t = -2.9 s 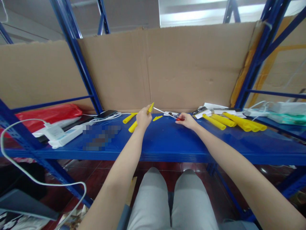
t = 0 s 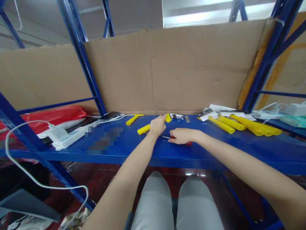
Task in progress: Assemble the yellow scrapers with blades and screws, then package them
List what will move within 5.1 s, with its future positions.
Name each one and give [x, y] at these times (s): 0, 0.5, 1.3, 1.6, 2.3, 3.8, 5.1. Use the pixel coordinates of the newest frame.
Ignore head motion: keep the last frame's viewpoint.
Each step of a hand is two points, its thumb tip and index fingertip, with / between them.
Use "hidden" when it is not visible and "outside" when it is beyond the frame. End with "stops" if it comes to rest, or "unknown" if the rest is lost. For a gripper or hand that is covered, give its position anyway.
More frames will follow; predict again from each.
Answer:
yellow T-shaped plastic scraper: [154, 125] [149, 123] [147, 124] [146, 123] [142, 124] stops
red-handled screwdriver: [176, 140] [180, 126] [184, 123] [184, 121] [181, 121] [181, 121] [177, 123]
left hand: [162, 121]/[165, 114] [160, 115]/[160, 114] [158, 118]/[158, 115] [157, 115]/[156, 114] [153, 118]/[152, 120] [154, 118]/[154, 120] [153, 114]/[152, 116]
right hand: [168, 141]/[173, 140] [182, 128]/[184, 127] [187, 125]/[188, 124] [186, 122]/[187, 122] [183, 124]/[184, 123] [183, 124]/[185, 123] [181, 126]/[183, 126]

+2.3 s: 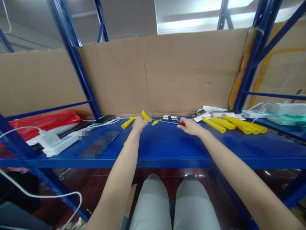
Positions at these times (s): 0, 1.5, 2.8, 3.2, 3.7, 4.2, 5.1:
yellow T-shaped plastic scraper: [137, 127] [139, 127] [138, 127] [138, 126] [141, 122] stops
left hand: [148, 121]/[148, 122] [150, 121]/[149, 123] [148, 117]/[147, 118] [148, 116]/[148, 117] [147, 111]/[148, 109] [147, 111]/[149, 107] [148, 111]/[150, 107]

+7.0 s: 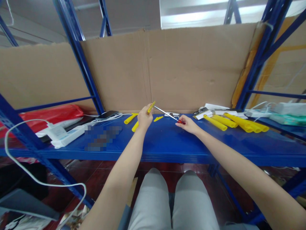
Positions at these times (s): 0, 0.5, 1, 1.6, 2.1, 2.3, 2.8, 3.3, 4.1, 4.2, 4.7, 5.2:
left hand: [151, 108]/[152, 104] [151, 108]/[153, 104] [151, 107]/[152, 103] [151, 108]/[153, 104] [150, 108]/[151, 103] [150, 108]/[151, 106] [150, 110]/[149, 112] [151, 109]/[152, 106] [151, 108]/[152, 103] stops

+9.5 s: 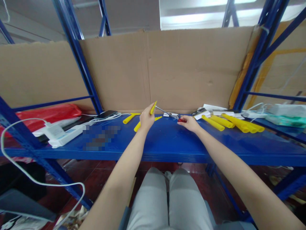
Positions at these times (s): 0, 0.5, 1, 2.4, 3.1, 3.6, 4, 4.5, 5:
yellow T-shaped plastic scraper: [145, 118] [142, 118] [144, 118] [151, 129] stops
red-handled screwdriver: [176, 119] [177, 119] [179, 122] [181, 123] [178, 124] stops
left hand: [153, 110]/[155, 103] [149, 108]/[150, 101] [151, 109]/[153, 102] [159, 128]/[163, 121] [161, 127]/[163, 124] stops
right hand: [177, 122]/[180, 122] [178, 122]/[181, 122] [182, 124]/[182, 123] [182, 124]/[181, 122] [177, 118]/[175, 120] [175, 120]/[174, 120] [170, 117]/[169, 119] [167, 125]/[166, 127] [171, 125]/[165, 128]

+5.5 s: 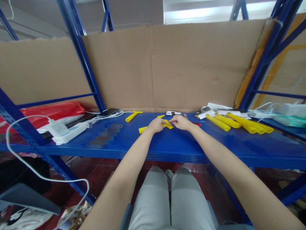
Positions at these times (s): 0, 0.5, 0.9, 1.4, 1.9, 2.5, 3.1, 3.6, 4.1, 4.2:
yellow T-shaped plastic scraper: [155, 127] [155, 127] [155, 127] [156, 128] [157, 127] [162, 120] [162, 123] [163, 124] stops
left hand: [165, 126]/[167, 123] [164, 128]/[170, 124] [162, 128]/[169, 127] [160, 128]/[171, 126] [161, 128]/[171, 125] [166, 115]/[170, 106] [165, 115]/[163, 110] [165, 117]/[165, 111] [167, 119]/[166, 113] [167, 119]/[166, 113]
right hand: [174, 122]/[167, 123] [177, 122]/[171, 123] [179, 121]/[173, 122] [180, 121]/[173, 121] [181, 119]/[175, 119] [188, 117]/[186, 116] [185, 118]/[181, 116] stops

